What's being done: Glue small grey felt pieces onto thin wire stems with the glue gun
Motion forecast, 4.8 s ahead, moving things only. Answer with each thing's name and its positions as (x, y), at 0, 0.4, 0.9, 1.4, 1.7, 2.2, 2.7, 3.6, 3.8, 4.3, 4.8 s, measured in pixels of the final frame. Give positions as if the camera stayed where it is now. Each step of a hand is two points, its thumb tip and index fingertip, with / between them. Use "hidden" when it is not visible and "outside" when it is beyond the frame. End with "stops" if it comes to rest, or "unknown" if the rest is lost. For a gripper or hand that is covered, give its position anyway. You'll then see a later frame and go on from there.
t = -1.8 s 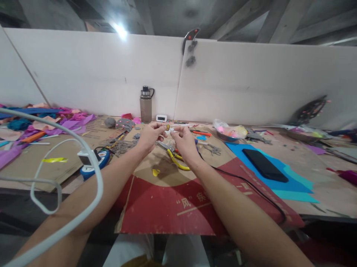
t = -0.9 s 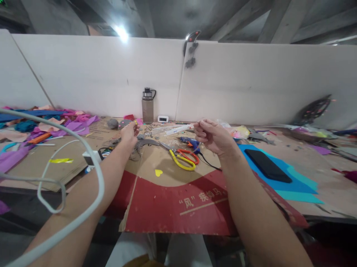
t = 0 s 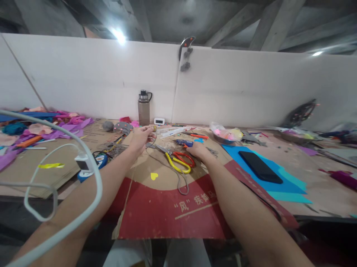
blue hot glue gun: (192, 132) (192, 126) (186, 123) (180, 126) (177, 128) (177, 129) stops

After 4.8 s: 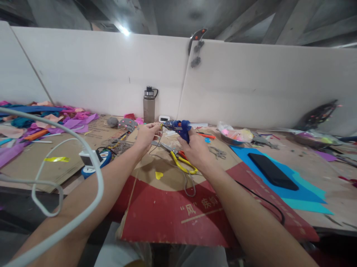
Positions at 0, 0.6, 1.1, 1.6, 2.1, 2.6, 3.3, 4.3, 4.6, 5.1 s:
blue hot glue gun: (181, 128) (190, 125) (193, 146) hidden hidden hidden hidden hidden hidden hidden
small yellow piece with thin grey strand: (161, 126) (160, 126) (167, 128) (178, 132) (178, 133) (176, 135) (178, 135) (176, 140) (177, 143) (175, 140)
left hand: (163, 126)/(161, 128) (162, 127)/(159, 128) (168, 126)/(166, 129) (178, 133)/(175, 135) (180, 134)/(177, 136) (178, 133)/(174, 136) (178, 135)/(175, 138) (176, 144)/(176, 145) (179, 143)/(178, 144) (175, 143)/(174, 144)
right hand: (179, 136)/(180, 131) (186, 133)/(184, 133) (194, 135)/(196, 140) (180, 132)/(180, 134) (177, 133)/(180, 134) (175, 142)/(177, 136) (182, 135)/(180, 136) (178, 139)/(178, 143) (180, 139)/(180, 142) (178, 140)/(177, 139)

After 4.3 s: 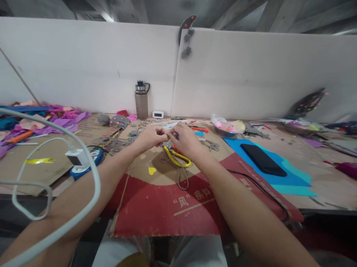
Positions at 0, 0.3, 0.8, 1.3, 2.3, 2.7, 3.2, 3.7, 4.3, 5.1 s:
small yellow piece with thin grey strand: (168, 134) (168, 138) (167, 135) (168, 133) (171, 132) (167, 133) (168, 129) (168, 129) (170, 133) (137, 123)
left hand: (168, 138)/(167, 140) (171, 138)/(169, 139) (167, 138)/(166, 139) (165, 134)/(166, 134) (171, 132)/(171, 132) (167, 131)/(167, 132) (166, 128)/(165, 130) (168, 128)/(166, 130) (170, 133)/(169, 135) (137, 120)/(136, 121)
right hand: (170, 134)/(170, 138) (172, 134)/(172, 137) (170, 134)/(169, 134) (172, 133)/(171, 134) (174, 132)/(173, 135) (170, 133)/(170, 134) (168, 130)/(171, 135) (169, 129)/(171, 130) (172, 134)/(172, 135) (176, 130)/(177, 136)

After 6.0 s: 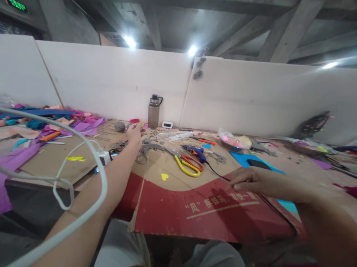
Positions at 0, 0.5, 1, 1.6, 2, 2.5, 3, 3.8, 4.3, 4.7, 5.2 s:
blue hot glue gun: (196, 151) (192, 150) (203, 132) (192, 135) (193, 135) (192, 135) (191, 136) (190, 137) (197, 140) (205, 153) (205, 153)
small yellow piece with thin grey strand: (143, 125) (163, 128) (169, 132) (168, 131) (169, 132) (170, 132) (171, 133) (168, 132) (170, 132) (175, 134) (175, 134)
left hand: (143, 123)/(141, 125) (162, 126)/(161, 128) (170, 130)/(167, 132) (169, 129)/(167, 131) (170, 131)/(168, 132) (169, 130)/(168, 131) (171, 131)/(168, 133) (169, 130)/(166, 132) (170, 130)/(168, 132) (174, 133)/(174, 135) (174, 132)/(173, 134)
right hand: (232, 187)/(234, 195) (194, 153)/(197, 156) (197, 144)/(196, 137) (188, 146)/(185, 142) (188, 145)/(186, 142) (188, 146)/(186, 142) (189, 147)/(185, 144) (189, 147)/(186, 146) (195, 148)/(196, 148) (190, 141)/(194, 139) (179, 134)/(181, 136)

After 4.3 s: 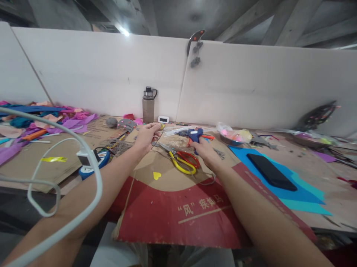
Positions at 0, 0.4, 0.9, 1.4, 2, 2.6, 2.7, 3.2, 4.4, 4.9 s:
blue hot glue gun: (192, 135) (200, 148) stops
small yellow piece with thin grey strand: (162, 127) (167, 130) (167, 129) (170, 132) (174, 136) (173, 137) (174, 138) (173, 139) (173, 138) (151, 123)
left hand: (162, 125)/(160, 127) (166, 128)/(166, 130) (166, 127)/(165, 129) (172, 129)/(168, 132) (173, 135)/(174, 136) (171, 138)/(171, 140) (172, 138)/(171, 141) (173, 140)/(173, 143) (173, 138)/(173, 141) (152, 120)/(152, 121)
right hand: (190, 144)/(192, 144) (184, 136)/(189, 134) (172, 130)/(174, 131) (174, 131)/(172, 132) (178, 135)/(177, 136) (178, 136)/(175, 138) (178, 136)/(176, 138) (177, 138)/(174, 139) (177, 136)/(175, 138) (167, 142)/(165, 151)

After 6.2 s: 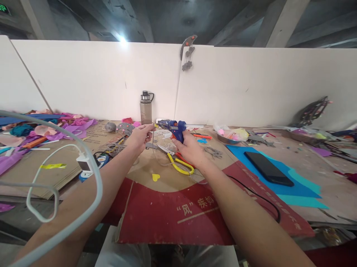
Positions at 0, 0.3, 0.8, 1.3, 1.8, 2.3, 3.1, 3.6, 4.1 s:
blue hot glue gun: (176, 129) (176, 129) (174, 129) (175, 129) (190, 133) (201, 148) (201, 148) hidden hidden
small yellow piece with thin grey strand: (155, 126) (156, 127) (155, 126) (155, 127) (154, 126) (167, 132) (171, 135) (172, 136) (174, 137)
left hand: (156, 125)/(154, 128) (156, 126)/(155, 129) (155, 124)/(153, 128) (155, 126)/(153, 129) (154, 126)/(152, 128) (165, 132)/(165, 132) (173, 134)/(172, 134) (174, 136)/(174, 136) (176, 137)/(174, 138)
right hand: (174, 139)/(172, 133) (174, 138)/(172, 132) (174, 138)/(171, 131) (174, 138)/(172, 130) (186, 141)/(187, 139) (170, 136)/(175, 131) (175, 134)/(174, 134) stops

